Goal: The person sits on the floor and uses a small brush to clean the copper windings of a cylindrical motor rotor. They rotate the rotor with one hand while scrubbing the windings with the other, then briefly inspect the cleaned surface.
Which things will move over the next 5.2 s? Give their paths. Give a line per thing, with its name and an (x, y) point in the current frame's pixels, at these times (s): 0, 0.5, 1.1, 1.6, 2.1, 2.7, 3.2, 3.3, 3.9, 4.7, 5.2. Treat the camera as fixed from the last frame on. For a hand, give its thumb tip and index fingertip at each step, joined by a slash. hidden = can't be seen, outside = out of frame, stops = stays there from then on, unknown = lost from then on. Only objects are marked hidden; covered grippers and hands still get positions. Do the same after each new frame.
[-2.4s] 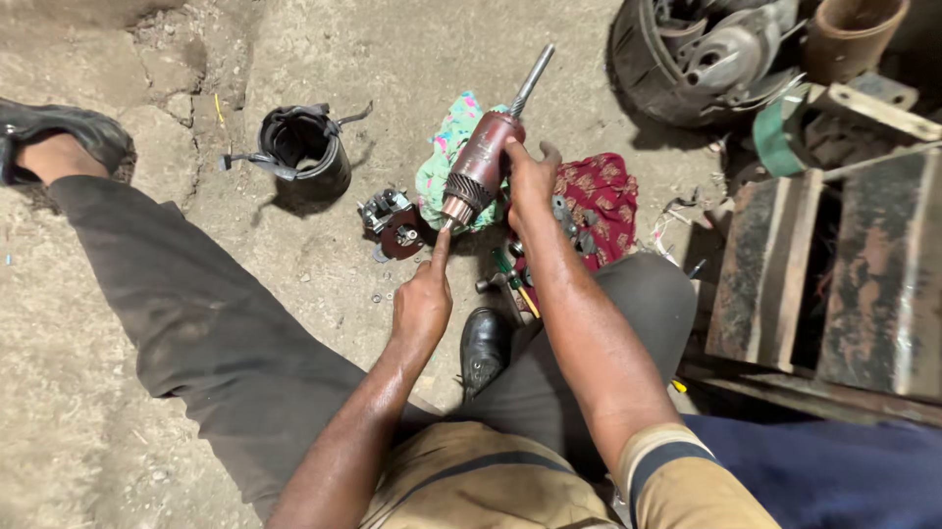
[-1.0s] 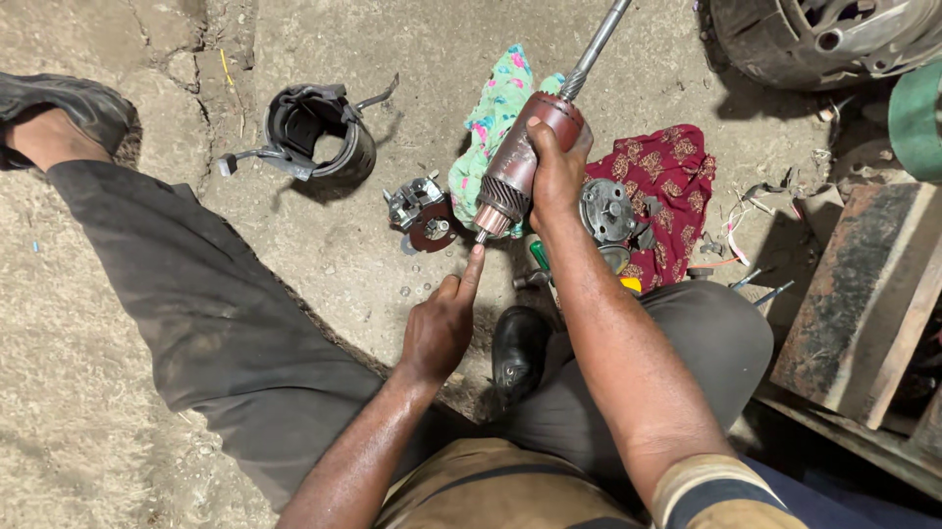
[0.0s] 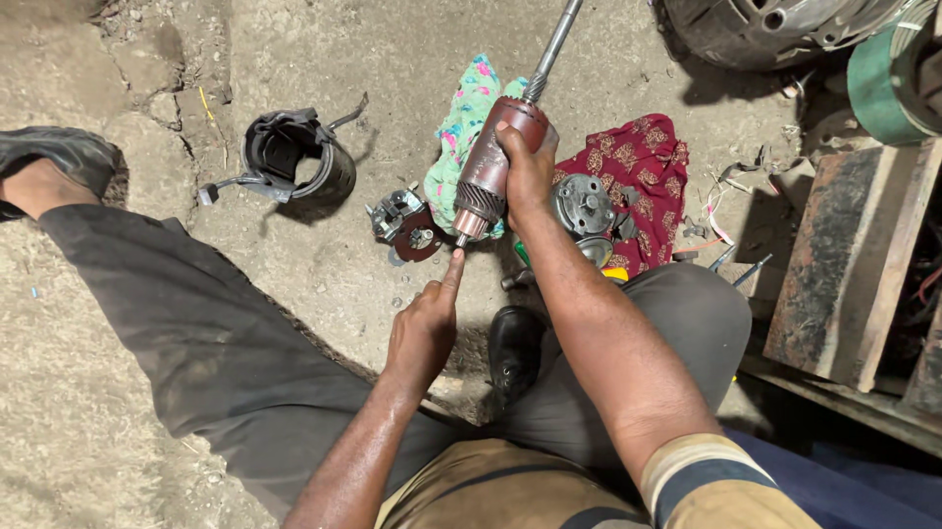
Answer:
red motor rotor with steel shaft: (503, 147) (502, 151) (500, 152) (499, 148) (492, 153) (495, 149) (500, 154) (494, 155) (492, 159) (495, 173) (499, 156)
left hand: (434, 311)/(455, 254) (445, 291)/(458, 242) (447, 293)/(457, 241) (448, 295)/(456, 245) (449, 298)/(454, 247) (445, 297)/(455, 245) (445, 298)/(458, 248) (444, 304)/(454, 250) stops

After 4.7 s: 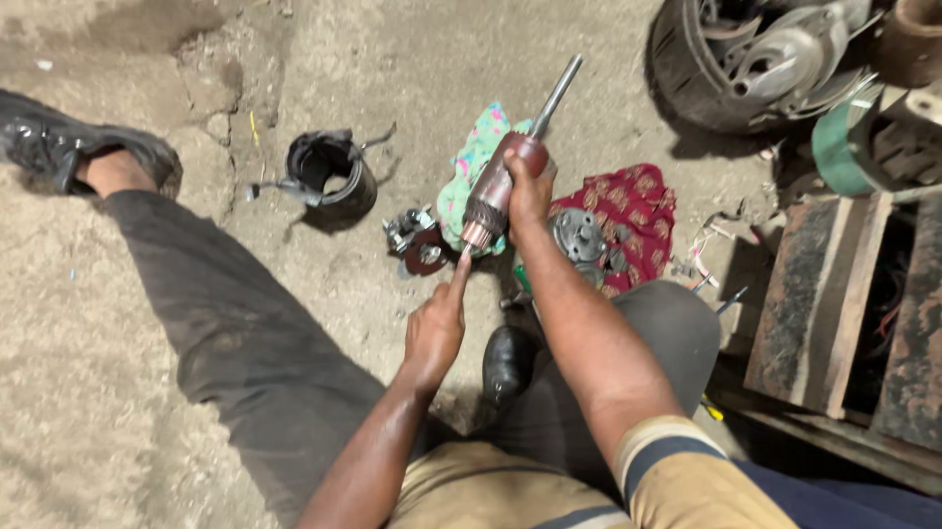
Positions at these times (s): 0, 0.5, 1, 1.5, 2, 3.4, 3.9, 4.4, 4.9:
red motor rotor with steel shaft: (508, 176) (513, 161) (508, 161) (509, 175) (511, 165) stops

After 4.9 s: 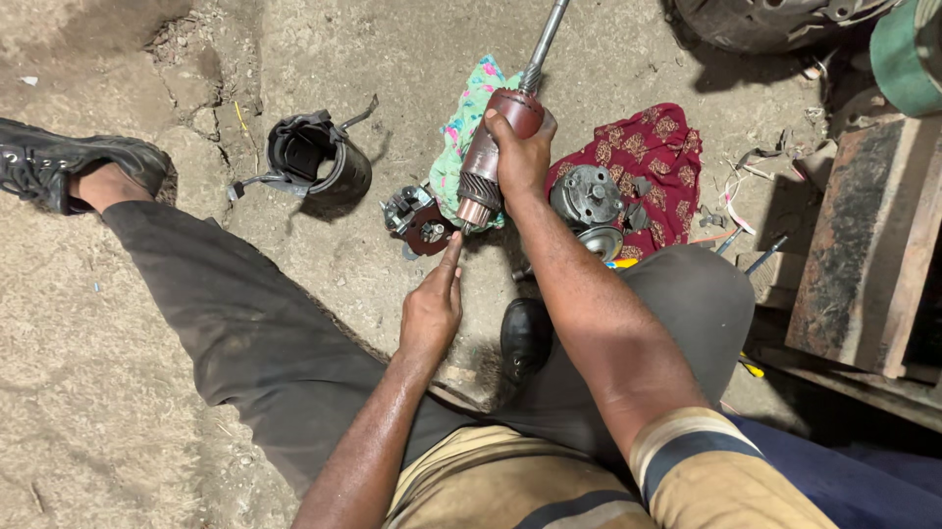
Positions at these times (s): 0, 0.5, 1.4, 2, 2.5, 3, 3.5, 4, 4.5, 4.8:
left hand: (461, 275)/(457, 232) (452, 277)/(461, 218) (455, 280)/(461, 219) (451, 284)/(458, 223) (454, 278)/(463, 220) (449, 283)/(456, 225) (450, 286)/(457, 226) (448, 282)/(459, 223) (452, 281)/(462, 227) (445, 295)/(453, 238)
right hand: (492, 114)/(531, 103) (495, 114)/(530, 100) (497, 111)/(524, 95) (493, 112)/(521, 95) (498, 117)/(523, 101) (493, 115)/(523, 100) (491, 117)/(511, 96) (495, 114)/(521, 98) stops

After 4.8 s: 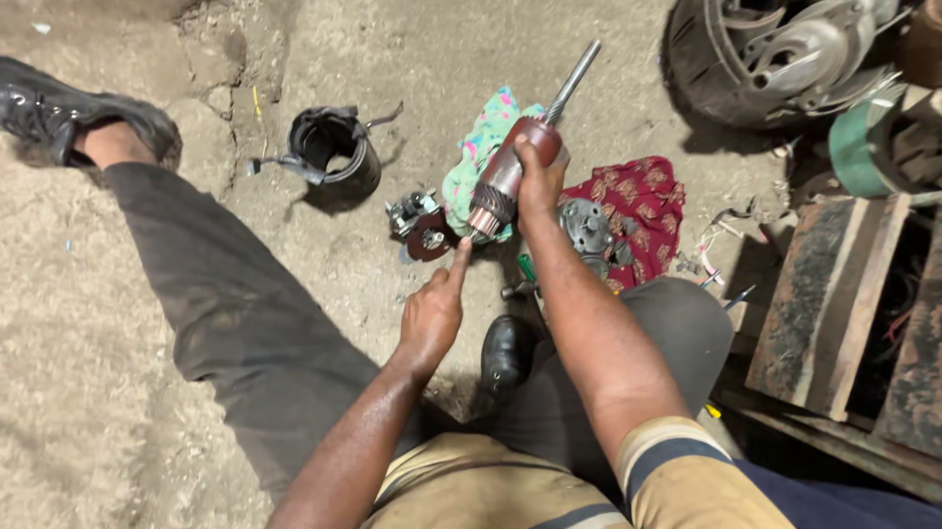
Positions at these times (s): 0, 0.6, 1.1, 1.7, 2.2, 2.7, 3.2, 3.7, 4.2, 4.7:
left hand: (445, 302)/(464, 248) (452, 289)/(474, 238) (454, 292)/(474, 236) (457, 289)/(475, 234) (456, 293)/(474, 237) (458, 292)/(479, 237) (457, 289)/(478, 233) (465, 286)/(484, 232) (456, 288)/(472, 240) (454, 293)/(478, 239)

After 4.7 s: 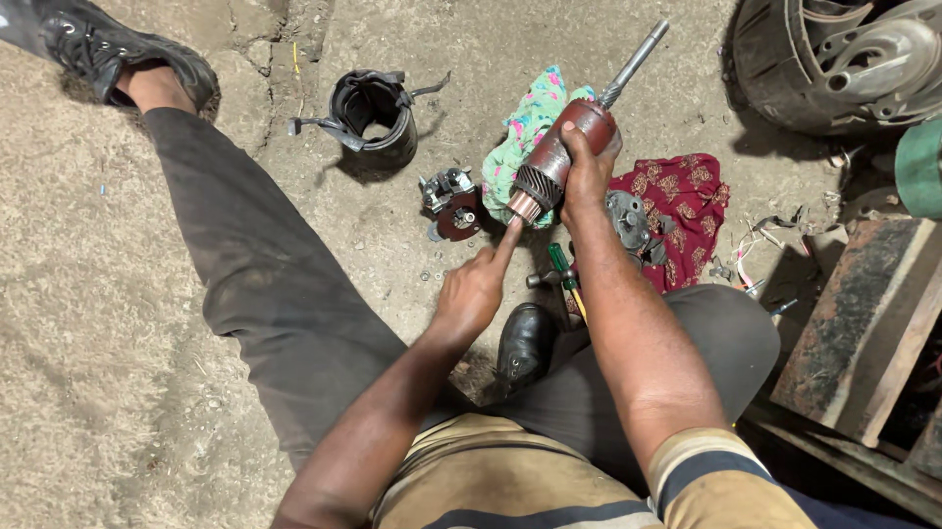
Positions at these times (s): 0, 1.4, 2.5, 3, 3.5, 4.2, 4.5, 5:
left hand: (485, 268)/(517, 214) (486, 265)/(513, 208) (489, 261)/(521, 207) (489, 263)/(520, 208) (487, 262)/(516, 204) (492, 262)/(520, 210) (462, 281)/(483, 230) (488, 273)/(507, 214)

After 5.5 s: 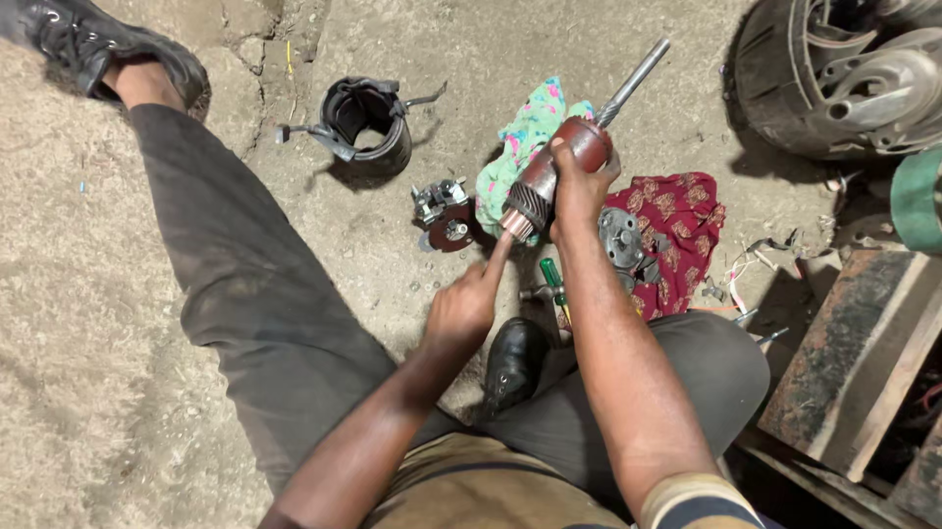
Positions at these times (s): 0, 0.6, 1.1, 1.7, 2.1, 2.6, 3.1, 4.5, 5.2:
right hand: (557, 146)/(606, 142) (557, 149)/(599, 137) (561, 148)/(587, 135) (568, 149)/(596, 139) (569, 147)/(605, 138) (572, 149)/(599, 137) (572, 145)/(600, 136) (569, 142)/(602, 130) (570, 148)/(591, 134)

